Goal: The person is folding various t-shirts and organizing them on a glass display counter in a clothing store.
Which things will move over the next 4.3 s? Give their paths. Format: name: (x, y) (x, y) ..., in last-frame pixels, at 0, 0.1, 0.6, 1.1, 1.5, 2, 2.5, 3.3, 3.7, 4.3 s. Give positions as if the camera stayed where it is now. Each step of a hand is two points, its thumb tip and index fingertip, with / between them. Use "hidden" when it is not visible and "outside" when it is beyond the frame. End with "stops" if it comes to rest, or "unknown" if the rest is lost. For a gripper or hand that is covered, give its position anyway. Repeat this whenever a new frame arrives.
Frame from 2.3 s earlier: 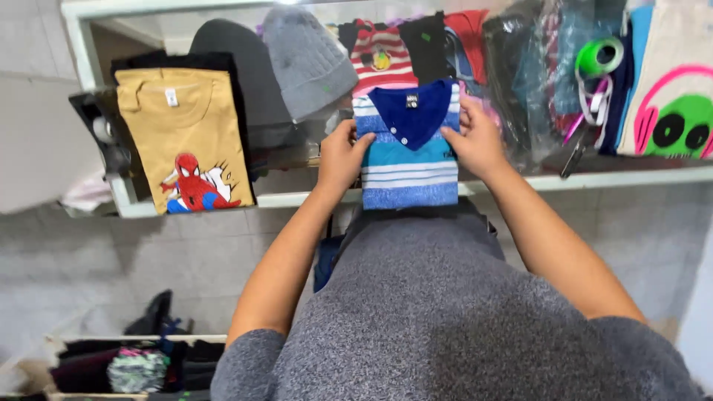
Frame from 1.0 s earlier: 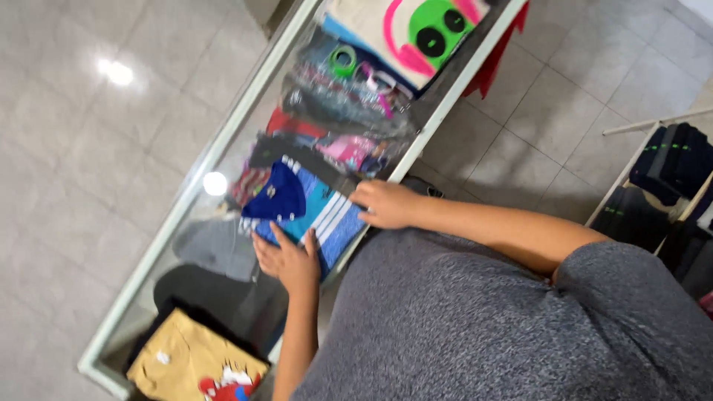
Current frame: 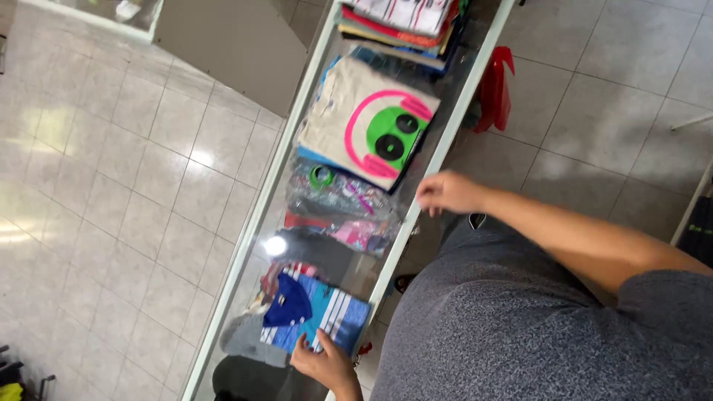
shirt stack with white sport shirt on top: (396, 17) (396, 17) (396, 17) (382, 11) (378, 2) outside outside (402, 158) (343, 239) (348, 237)
left hand: (317, 331)/(303, 336) (333, 299)/(323, 300) (450, 74)/(444, 57) outside (446, 3)/outside outside outside (436, 157)/(380, 158) (322, 274)/(312, 270) (331, 257)/(320, 260)
right hand: (418, 200)/(418, 204) (442, 137)/(439, 141) outside outside outside outside outside/(410, 3) (363, 155)/(354, 168) (337, 192)/(332, 199) (343, 224)/(342, 195)

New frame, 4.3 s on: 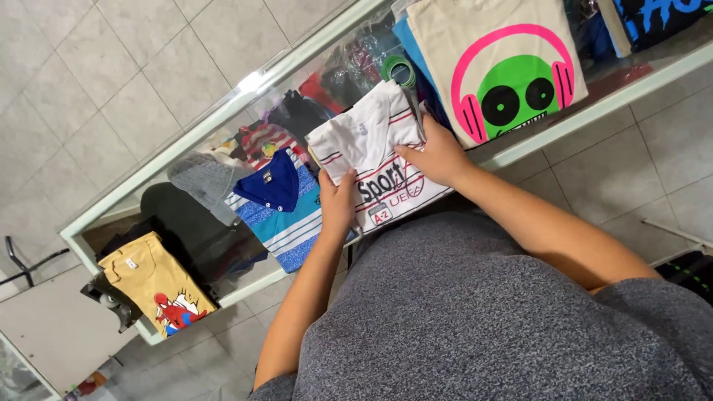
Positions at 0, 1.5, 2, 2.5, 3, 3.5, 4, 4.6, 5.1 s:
blue striped polo shirt: (282, 209) (283, 212) (284, 214) (312, 205) (589, 75) outside outside outside outside
shirt stack with white sport shirt on top: (377, 158) (403, 116) stops
left hand: (352, 170)/(332, 161) (261, 229)/(247, 231) (259, 230)/(251, 225) (287, 232)/(272, 205) (530, 99)/(519, 62) outside outside outside (565, 7)/outside
right hand: (393, 150)/(409, 115) (301, 207)/(312, 179) (290, 208)/(297, 181) (332, 203)/(319, 166) (699, 32)/outside outside outside outside outside

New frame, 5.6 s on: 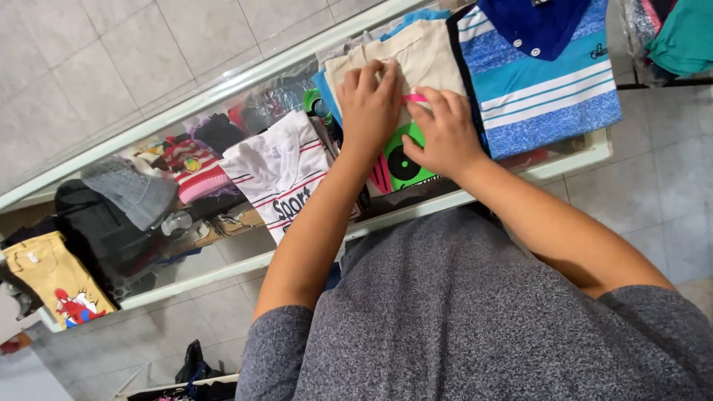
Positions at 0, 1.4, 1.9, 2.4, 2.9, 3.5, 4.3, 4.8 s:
shirt stack with white sport shirt on top: (281, 176) (281, 176) (281, 176) (281, 176) (281, 176) (285, 181) (245, 207) (238, 215)
left hand: (398, 77)/(393, 61) (395, 69)/(387, 62) (413, 78)/(406, 66) (419, 180)/(434, 163) (399, 190)/(396, 178) (275, 202)/(245, 195) (222, 228)/(220, 218) (215, 238)/(213, 225)
right hand: (405, 134)/(408, 102) (432, 167)/(429, 131) (461, 170)/(441, 145) (475, 194)/(466, 176) (458, 211)/(449, 203) (332, 219)/(327, 200) (271, 214)/(286, 182) (234, 231)/(272, 202)

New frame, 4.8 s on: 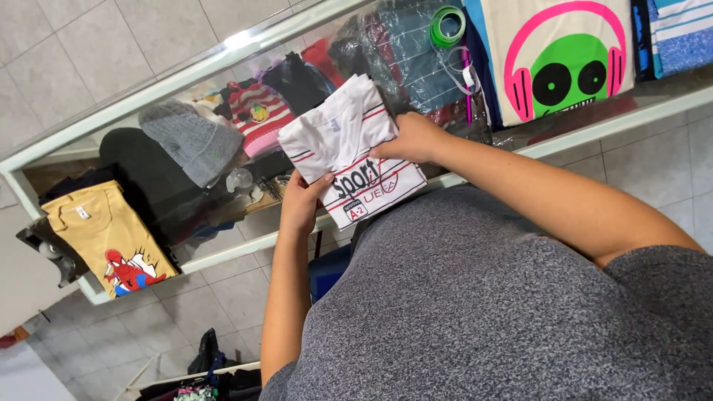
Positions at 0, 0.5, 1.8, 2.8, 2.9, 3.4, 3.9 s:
shirt stack with white sport shirt on top: (351, 153) (366, 151) outside outside outside outside outside
left hand: (334, 174)/(322, 163) (349, 172)/(329, 152) outside outside outside outside outside
right hand: (365, 161)/(392, 137) (391, 142)/(389, 119) outside outside outside outside outside

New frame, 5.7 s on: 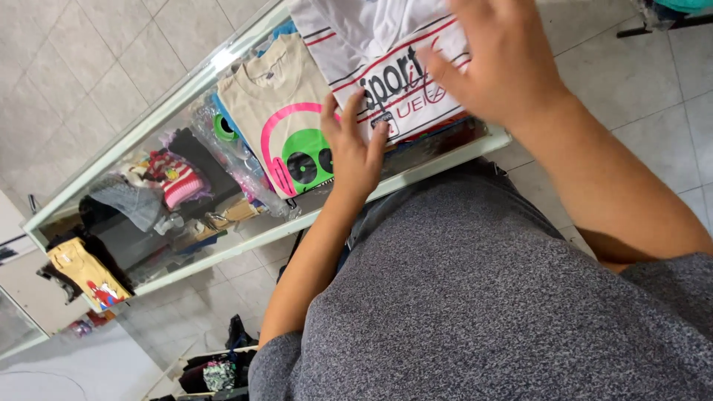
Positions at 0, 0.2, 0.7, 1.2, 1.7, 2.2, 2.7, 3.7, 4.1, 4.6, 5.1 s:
cream t-shirt with green headphone skull print: (281, 117) (281, 117) (281, 117) (281, 117) (281, 117) (281, 117) (281, 117) (276, 122) (265, 126) (206, 130) (291, 141)
left hand: (383, 125)/(361, 95) (383, 130)/(363, 100) (313, 192)/(293, 164) (296, 191)/(279, 170) (286, 196)/(280, 175) (285, 194)/(280, 175) (274, 187)/(276, 175) (260, 181)/(267, 173) (248, 176)/(257, 167) (175, 163)/(193, 162) (245, 227)/(245, 218)
right hand: (423, 47)/(443, 3) (386, 109)/(374, 54) (363, 155)/(365, 152) (292, 160)/(291, 140) (256, 107)/(239, 79) (257, 107)/(257, 106) (342, 168)/(348, 177) (269, 207)/(261, 192) (294, 203)/(290, 185) (284, 194)/(281, 172) (291, 133)/(298, 119)

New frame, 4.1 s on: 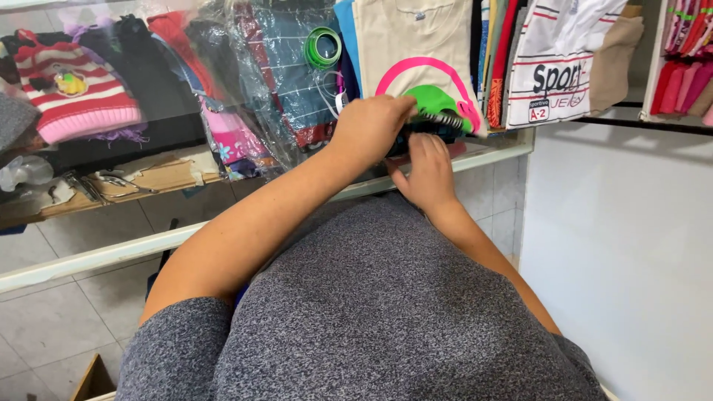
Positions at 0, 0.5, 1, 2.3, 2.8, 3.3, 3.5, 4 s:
cream t-shirt with green headphone skull print: (418, 65) (433, 36) (451, 92) (80, 192) (87, 174) (86, 180) (91, 175) (91, 175)
left hand: (408, 113)/(413, 106) (440, 59)/(436, 67) (470, 164)/(478, 153) outside (73, 170)/(12, 132) (46, 156)/(34, 145) (54, 150)/(40, 137) (31, 138)/(30, 135)
right hand: (394, 163)/(409, 140) (405, 148)/(407, 122) (427, 84)/(420, 74) (39, 120)/(7, 128) (123, 230)/(96, 204) (153, 243)/(136, 215) (153, 239)/(140, 212) (159, 238)/(143, 208)

